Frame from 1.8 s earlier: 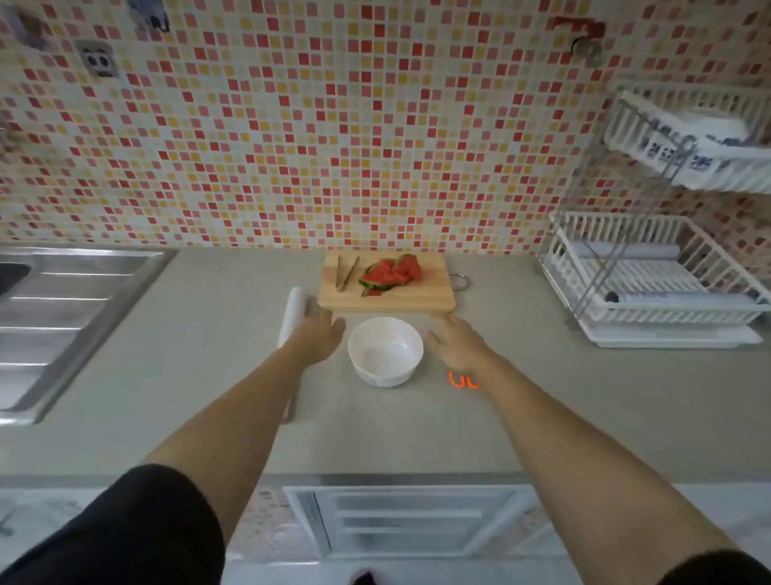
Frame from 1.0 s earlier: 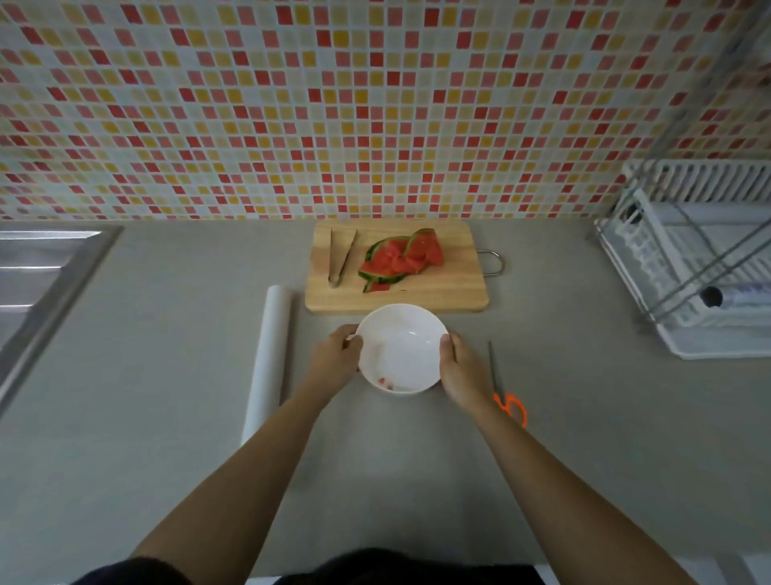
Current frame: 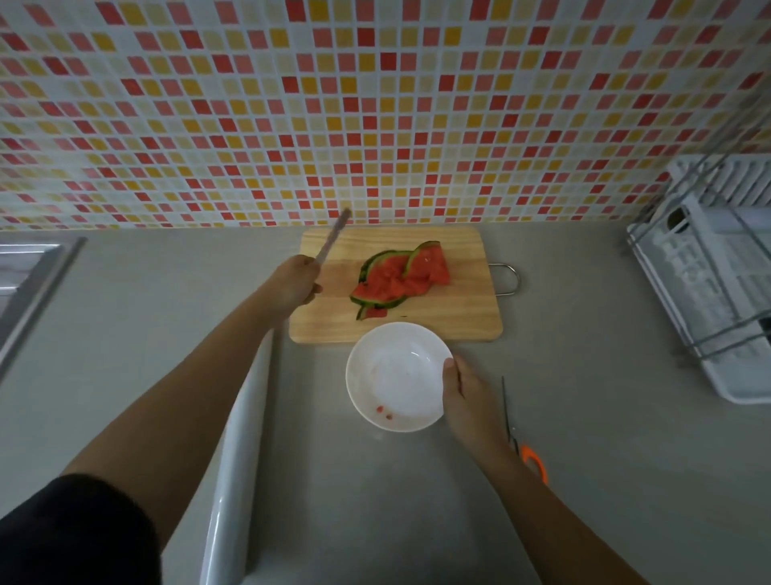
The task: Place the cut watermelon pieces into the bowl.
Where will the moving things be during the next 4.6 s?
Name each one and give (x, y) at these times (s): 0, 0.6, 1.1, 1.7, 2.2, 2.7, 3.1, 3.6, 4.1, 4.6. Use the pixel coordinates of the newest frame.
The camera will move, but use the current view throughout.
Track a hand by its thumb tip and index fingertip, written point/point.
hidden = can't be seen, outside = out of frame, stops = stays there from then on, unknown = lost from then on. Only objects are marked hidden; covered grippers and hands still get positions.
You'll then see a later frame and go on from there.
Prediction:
metal tongs: (330, 241) (388, 260) (411, 258) (436, 276) (357, 347) (347, 365) (347, 271) (353, 258) (378, 254) (381, 251)
triangular watermelon slice: (428, 263) (428, 263) (428, 263) (459, 268) (399, 358) (399, 389) stops
left hand: (317, 267)/(323, 276) (379, 254)/(362, 272) (401, 262)/(383, 274) (445, 267)/(425, 291) (333, 335)/(325, 353) (343, 346)/(313, 362) (333, 269)/(327, 288) (339, 256)/(331, 273) (363, 254)/(356, 265) (367, 241)/(366, 248)

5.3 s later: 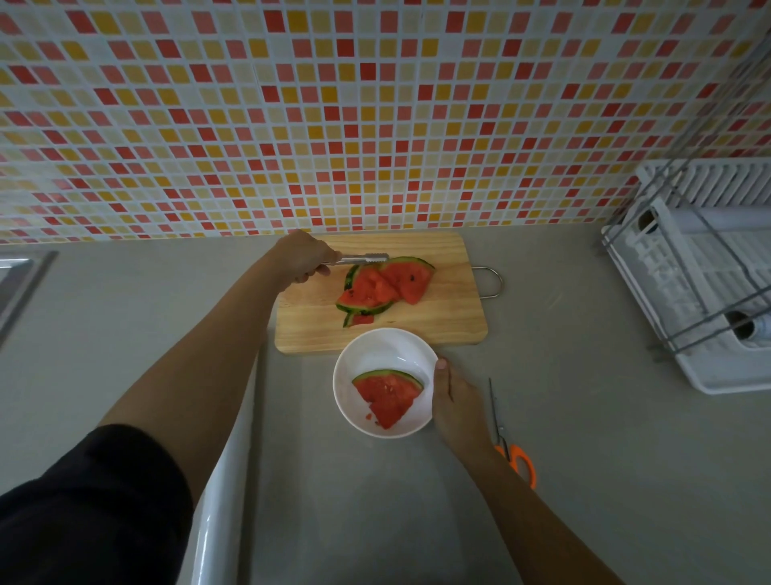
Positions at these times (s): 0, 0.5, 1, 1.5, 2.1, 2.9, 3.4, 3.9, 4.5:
metal tongs: (354, 259) (343, 266) (370, 273) (364, 271) (342, 270) (304, 337) (326, 316) (295, 314) (326, 344)
triangular watermelon slice with dark seed: (408, 277) (408, 277) (427, 279) (422, 278) (413, 270) (375, 402) stops
large watermelon slice: (366, 294) (366, 294) (366, 294) (366, 294) (366, 294) (366, 294) (366, 294) (343, 298) (392, 396)
left hand: (336, 255)/(326, 267) (331, 259)/(325, 267) (354, 271)/(347, 280) (347, 270)/(344, 277) (327, 268)/(330, 278) (271, 328)/(261, 351) (305, 322)/(307, 330) (264, 320)/(272, 329) (297, 332)/(298, 344)

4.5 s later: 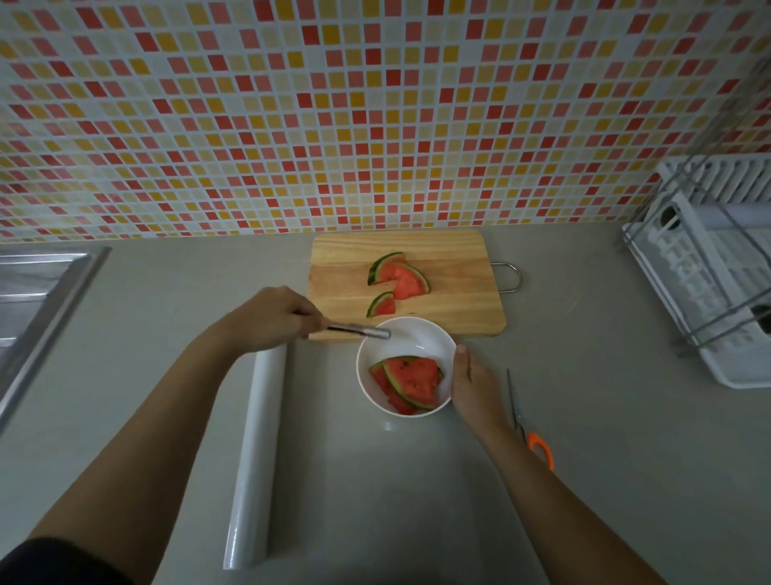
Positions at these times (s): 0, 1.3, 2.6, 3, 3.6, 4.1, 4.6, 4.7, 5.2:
metal tongs: (352, 328) (376, 342) (354, 273) (348, 330) (352, 336) (350, 309) (322, 314) (328, 320) (322, 339)
narrow watermelon wedge: (410, 282) (417, 350) (432, 357) stops
medium watermelon wedge: (385, 268) (385, 268) (393, 253) (410, 320) (397, 355) stops
small watermelon piece: (382, 305) (382, 305) (382, 305) (382, 305) (382, 305) (381, 298) (355, 346) stops
left hand: (326, 316)/(326, 327) (366, 329)/(362, 353) (335, 282)/(340, 293) (321, 335)/(337, 330) (330, 334)/(340, 328) (335, 313)/(339, 307) (305, 321)/(313, 314) (306, 329)/(314, 318) (305, 337)/(314, 330)

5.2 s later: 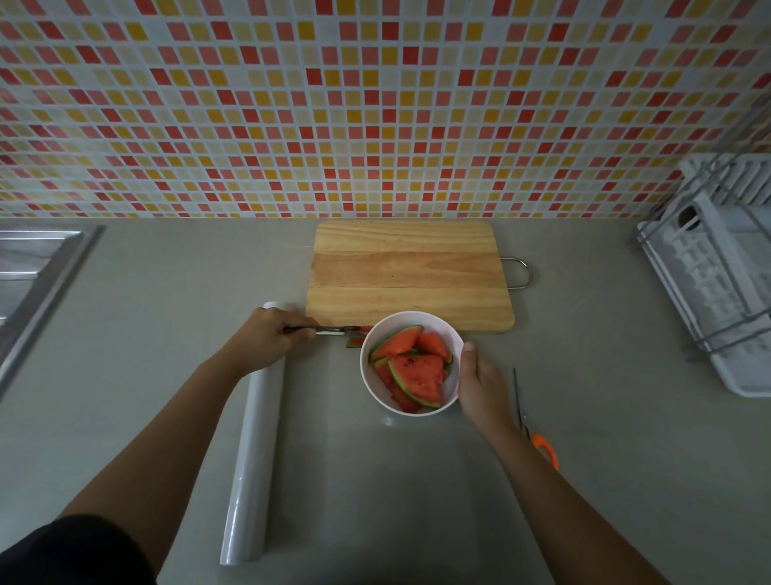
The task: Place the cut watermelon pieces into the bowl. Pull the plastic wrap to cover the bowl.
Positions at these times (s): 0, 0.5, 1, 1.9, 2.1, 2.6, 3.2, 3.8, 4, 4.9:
white bowl: (412, 363) (413, 364) (413, 363) (413, 363) (413, 363) (414, 431) (414, 427) (418, 469) stops
metal tongs: (325, 330) (360, 348) (343, 280) (343, 253) (339, 269) stops
roll of plastic wrap: (258, 427) (258, 427) (258, 427) (258, 427) (258, 427) (258, 427) (259, 426) (366, 338) (394, 344) (371, 376)
small watermelon piece: (358, 337) (407, 344) (413, 362) stops
left hand: (308, 328)/(317, 321) (347, 355)/(355, 339) (325, 292)/(325, 284) (349, 268)/(330, 274) (355, 308)/(356, 339) (352, 391)/(375, 411) (263, 412)/(266, 424) (370, 340)/(353, 312) (404, 344)/(386, 295) (385, 357)/(375, 327)
right hand: (470, 345)/(451, 363) (471, 345)/(451, 368) (469, 345)/(456, 374) (470, 346)/(452, 369) (469, 346)/(449, 365) (477, 393)/(458, 402) (474, 390)/(458, 401) (431, 207)/(416, 209) (434, 163)/(426, 166) (431, 216)/(427, 215)

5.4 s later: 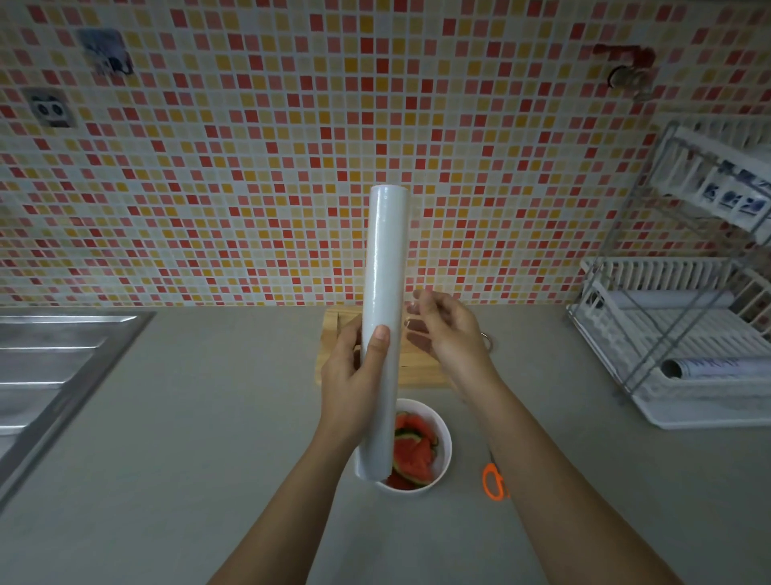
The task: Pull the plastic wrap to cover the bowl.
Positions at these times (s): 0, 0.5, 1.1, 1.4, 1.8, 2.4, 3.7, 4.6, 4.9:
roll of plastic wrap: (382, 332) (374, 307) (376, 278) (374, 264) (379, 266) (368, 253) (392, 419) (403, 430) (402, 421)
left hand: (383, 326)/(383, 311) (374, 303)/(378, 297) (375, 278)/(378, 273) (373, 267)/(376, 271) (379, 269)/(385, 276) (367, 255)/(376, 269) (400, 389)/(402, 414) (412, 399)/(415, 417) (412, 392)/(413, 407)
right hand: (417, 293)/(412, 298) (398, 319)/(397, 331) (395, 344)/(394, 349) (402, 333)/(395, 333) (408, 326)/(404, 332) (394, 371)/(393, 353) (431, 369)/(431, 393) (451, 344)/(429, 366) (438, 386)/(434, 409)

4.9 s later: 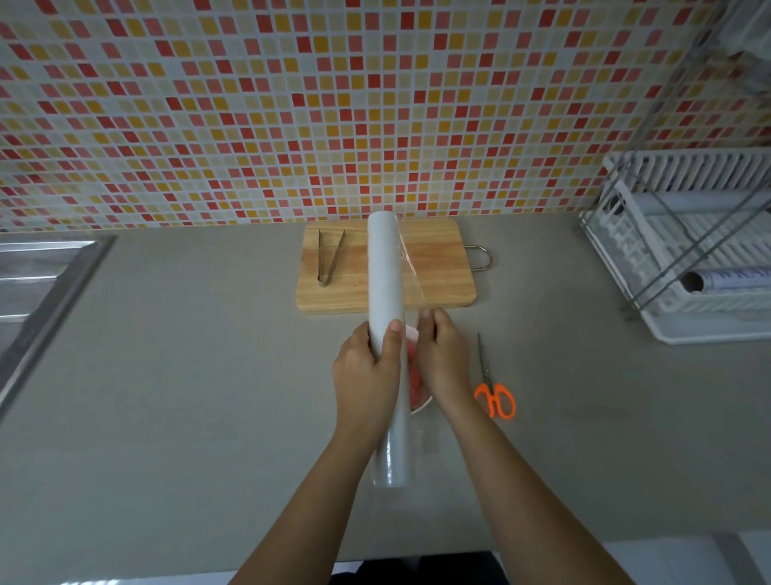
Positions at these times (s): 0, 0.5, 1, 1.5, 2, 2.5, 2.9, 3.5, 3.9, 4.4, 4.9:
roll of plastic wrap: (387, 349) (391, 345) (392, 343) (396, 345) (379, 316) (379, 295) (403, 327) (402, 333) (403, 346) (398, 345) (410, 372)
left hand: (394, 320)/(397, 335) (393, 317)/(397, 343) (395, 316)/(399, 345) (397, 318)/(410, 340) (369, 297)/(385, 308) (386, 277)/(380, 284) (400, 301)/(394, 317) (396, 304)/(393, 320) (419, 325)/(403, 337) (409, 319)/(394, 323) (429, 341)/(401, 350)
right hand: (426, 311)/(421, 335) (428, 233)/(403, 257) (454, 242)/(426, 263) (442, 303)/(438, 323) (427, 314)/(403, 343) (433, 322)/(423, 347) (457, 220)/(421, 246) (456, 250)/(421, 274) (451, 302)/(439, 322) (453, 300)/(445, 321) (476, 319)/(444, 347)

